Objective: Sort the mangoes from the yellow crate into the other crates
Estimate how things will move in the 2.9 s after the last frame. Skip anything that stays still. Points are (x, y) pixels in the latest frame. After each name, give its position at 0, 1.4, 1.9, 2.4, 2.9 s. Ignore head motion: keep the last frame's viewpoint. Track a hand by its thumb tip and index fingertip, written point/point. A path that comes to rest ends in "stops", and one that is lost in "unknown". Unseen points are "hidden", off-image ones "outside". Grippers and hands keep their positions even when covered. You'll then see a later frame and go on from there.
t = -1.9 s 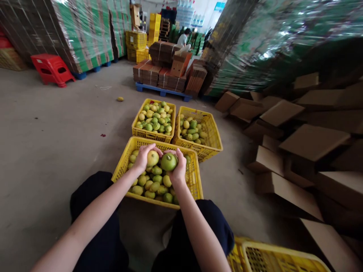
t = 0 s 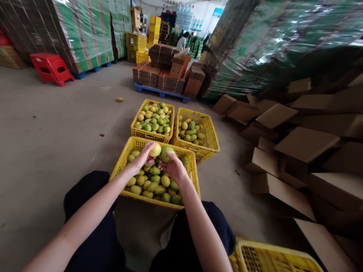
smooth green mango: (167, 154) (179, 151) (173, 153) (171, 153) (177, 153)
right hand: (165, 151)/(164, 154) (178, 151)/(181, 144) (169, 157)/(174, 143) (169, 153)/(171, 146) (166, 156)/(180, 147)

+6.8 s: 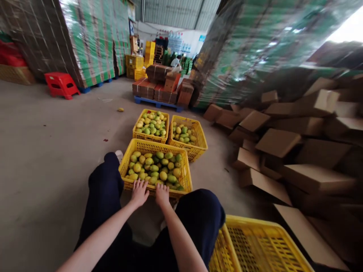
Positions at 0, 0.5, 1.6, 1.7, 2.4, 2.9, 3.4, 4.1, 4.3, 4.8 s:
green mango with a pale side: hidden hidden (159, 162) (158, 164) (139, 141) (128, 143) (132, 145) (162, 147) stops
yellow-green mango: hidden hidden hidden hidden hidden (148, 168) (147, 169) (177, 150) (181, 148) (177, 150)
left hand: (147, 189)/(148, 182) (153, 185)/(152, 187) (161, 165)/(157, 160) (159, 166)/(156, 160) (140, 132)/(149, 136) (127, 135)/(131, 137) (130, 137)/(133, 138) (162, 145)/(164, 143) (166, 152)/(163, 141) (166, 155)/(166, 141)
right hand: (160, 194)/(158, 184) (159, 192)/(158, 187) (157, 187)/(153, 178) (158, 189)/(152, 180) (161, 184)/(159, 183) (148, 174)/(147, 171) (144, 182)/(141, 175) (178, 147)/(176, 147) (184, 146)/(179, 144) (171, 154)/(181, 146)

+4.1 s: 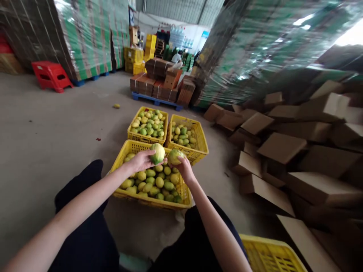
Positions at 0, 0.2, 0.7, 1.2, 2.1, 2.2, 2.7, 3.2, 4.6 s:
green mango with a pale side: (157, 153) (159, 153) (159, 156) (160, 156) (146, 156) (147, 157) (158, 167) (175, 161) (172, 158)
yellow-green mango: (175, 157) (180, 155) (176, 159) (175, 164) (168, 161) (168, 160) (155, 154) (160, 154) (157, 150)
left hand: (157, 152)/(160, 148) (161, 161)/(159, 147) (162, 166)/(163, 147) (158, 153)/(160, 151) (146, 144)/(152, 147) (148, 147)/(151, 149) (154, 158)/(159, 148) (163, 161)/(162, 147) (162, 158)/(160, 143)
right hand: (176, 154)/(174, 153) (184, 154)/(178, 150) (167, 164)/(180, 154) (181, 159)/(171, 157) (169, 155)/(170, 152) (168, 155)/(169, 151) (148, 174)/(157, 158) (167, 162)/(175, 152) (165, 162)/(173, 154)

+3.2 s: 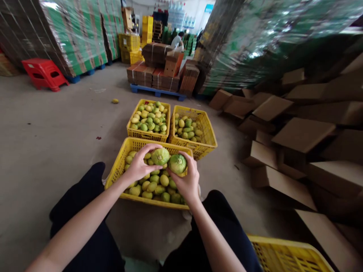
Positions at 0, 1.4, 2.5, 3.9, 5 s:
yellow-green mango: (160, 156) (156, 153) (149, 148) (153, 159) (156, 155)
left hand: (164, 166)/(161, 148) (161, 162)/(159, 144) (151, 149)/(153, 142) (152, 143)/(160, 149) (165, 168)/(159, 149)
right hand: (169, 165)/(177, 153) (166, 166)/(175, 155) (183, 153)/(171, 156) (169, 161)/(172, 155) (164, 167)/(175, 154)

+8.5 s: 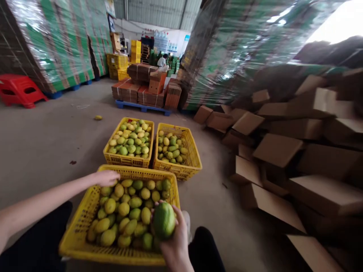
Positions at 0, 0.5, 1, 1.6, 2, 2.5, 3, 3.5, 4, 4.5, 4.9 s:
green mango with a pale side: (164, 221) (136, 230) (169, 143) stops
large yellow mango: hidden hidden hidden hidden hidden hidden hidden (91, 195) (91, 195) (99, 198) (118, 185)
greenish-yellow mango: hidden hidden hidden hidden hidden hidden hidden hidden (119, 224) (129, 194) (129, 202)
right hand: (169, 202)/(163, 203) (127, 228)/(125, 242) unknown

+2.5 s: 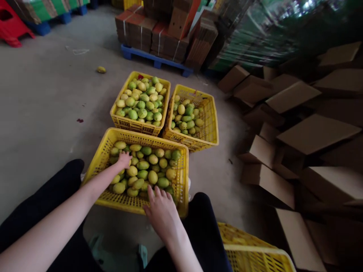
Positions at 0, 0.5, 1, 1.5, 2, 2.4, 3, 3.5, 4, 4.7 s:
large yellow mango: hidden hidden (101, 164) (100, 165) (109, 167) (130, 157) (129, 176) (110, 168) (128, 182) (143, 193)
greenish-yellow mango: hidden hidden hidden (129, 182) (142, 167) (142, 178) (156, 181) (157, 176) (143, 177) (129, 177)
right hand: (145, 205)/(148, 184) (140, 198)/(144, 179) (147, 190)/(149, 180) (131, 183)/(137, 179) (134, 172)/(144, 157) (133, 187)/(149, 167) (148, 191)/(166, 176) (147, 184)/(163, 169) (129, 198)/(142, 173) (145, 208)/(145, 181)

